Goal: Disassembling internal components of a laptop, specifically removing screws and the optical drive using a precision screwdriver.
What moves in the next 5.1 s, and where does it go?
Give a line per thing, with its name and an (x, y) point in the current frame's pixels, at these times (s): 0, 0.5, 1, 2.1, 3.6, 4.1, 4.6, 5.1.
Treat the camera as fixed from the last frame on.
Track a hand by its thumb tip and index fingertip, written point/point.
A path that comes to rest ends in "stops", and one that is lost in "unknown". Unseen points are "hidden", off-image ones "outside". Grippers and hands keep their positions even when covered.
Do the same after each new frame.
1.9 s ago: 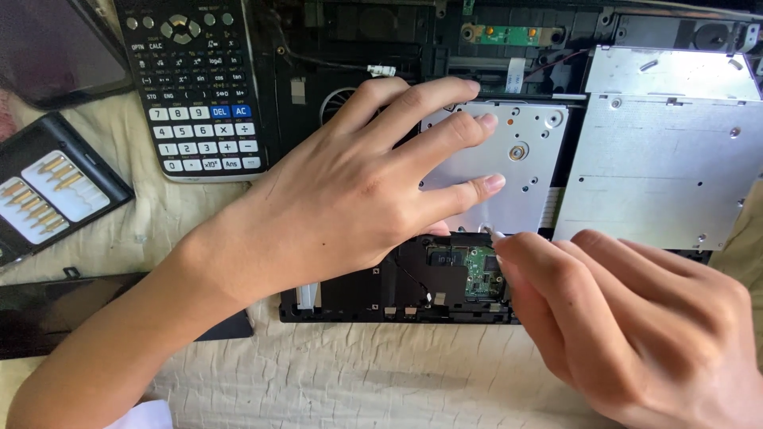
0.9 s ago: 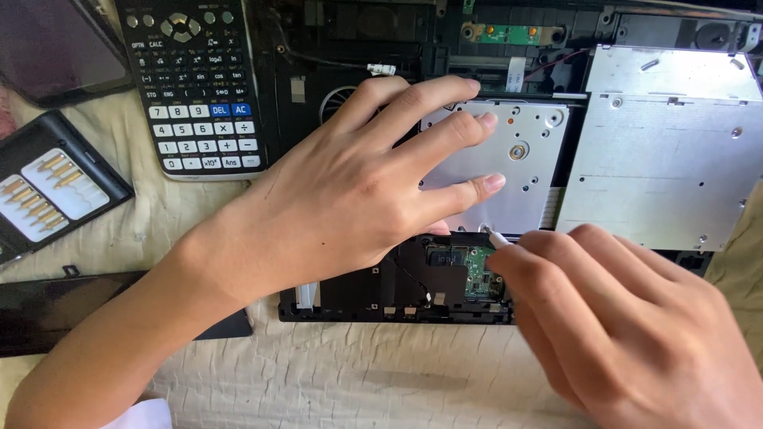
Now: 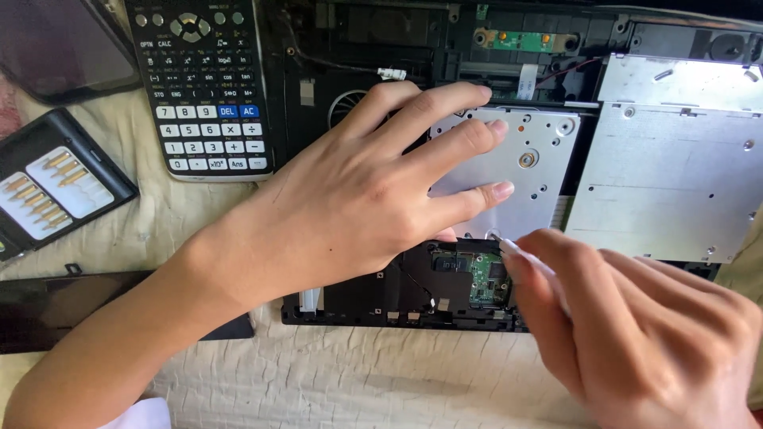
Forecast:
white precision screwdriver: (534, 265) (516, 252) (525, 255) (512, 249) hidden (653, 268) (635, 286) (643, 293)
left hand: (459, 209)/(496, 186) (460, 209)/(499, 185) (460, 206)/(500, 185) (461, 209)/(501, 186) (222, 226)/(259, 184) (165, 199)/(167, 239) (273, 217)/(215, 235) (224, 191)/(205, 221)
right hand: (508, 265)/(535, 258) (525, 269)/(536, 264) (528, 284)/(533, 280) (516, 281)/(518, 257) unknown

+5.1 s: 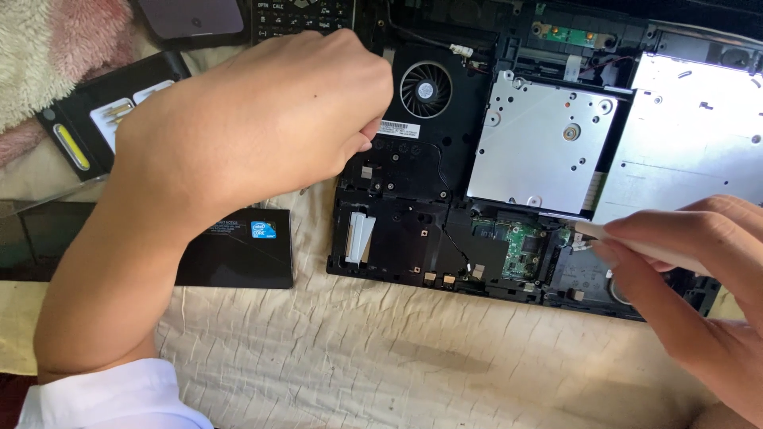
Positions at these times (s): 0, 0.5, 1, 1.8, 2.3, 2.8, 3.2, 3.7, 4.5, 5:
white precision screwdriver: (653, 250) (680, 253) (677, 243) (640, 230) (630, 230) (619, 234) (626, 235) (622, 235) stops
tiny screw: hidden hidden hidden (585, 178) (578, 179) (574, 191) (573, 184) stops
left hand: (312, 121)/(306, 129) (433, 122)/(426, 129) (583, 160)/(566, 188) (580, 169)/(576, 190) (574, 168)/(574, 189) (583, 178)/(575, 199) (575, 171)/(574, 191) stops
right hand: (610, 273)/(607, 224) (635, 263)/(643, 216) (666, 279)/(678, 222) (641, 276)/(658, 211) (630, 279)/(652, 211) (624, 282)/(637, 216) (637, 294)/(647, 214) (629, 271)/(653, 214) (618, 277)/(638, 210) (620, 274)/(635, 205)

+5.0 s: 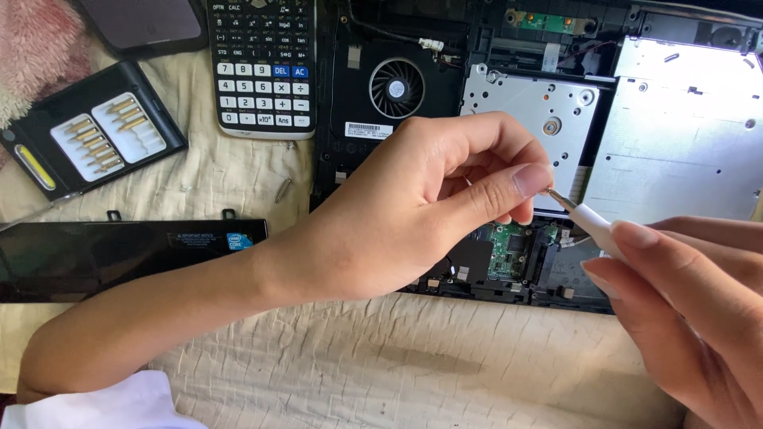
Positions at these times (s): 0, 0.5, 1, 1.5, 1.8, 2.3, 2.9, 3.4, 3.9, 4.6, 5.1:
white precision screwdriver: (603, 232) (601, 231) (609, 233) (651, 226) (717, 167) (705, 145) (729, 110) (717, 119) (710, 119) (693, 120) hidden
tiny screw: (548, 189) (546, 189) (553, 190) (586, 182) (637, 125) (590, 126) (593, 120) (588, 123) (594, 109) (590, 104) hidden
left hand: (544, 175)/(544, 203) (545, 175)/(543, 202) (552, 167)/(550, 197) (546, 159)/(525, 177) (539, 225)/(567, 147) (538, 231)/(587, 151) (536, 232)/(582, 149) (551, 188)/(587, 140) (547, 176)/(588, 142) (549, 175)/(589, 142) (539, 168)/(591, 128)
right hand: (605, 277)/(616, 207) (603, 284)/(615, 209) (617, 291)/(631, 214) (654, 264)/(673, 210) (691, 214)/(687, 183) (687, 158)/(698, 138) (722, 101)/(715, 96) (701, 110)/(699, 104) (662, 114)/(695, 95) (641, 119)/(684, 94) unknown

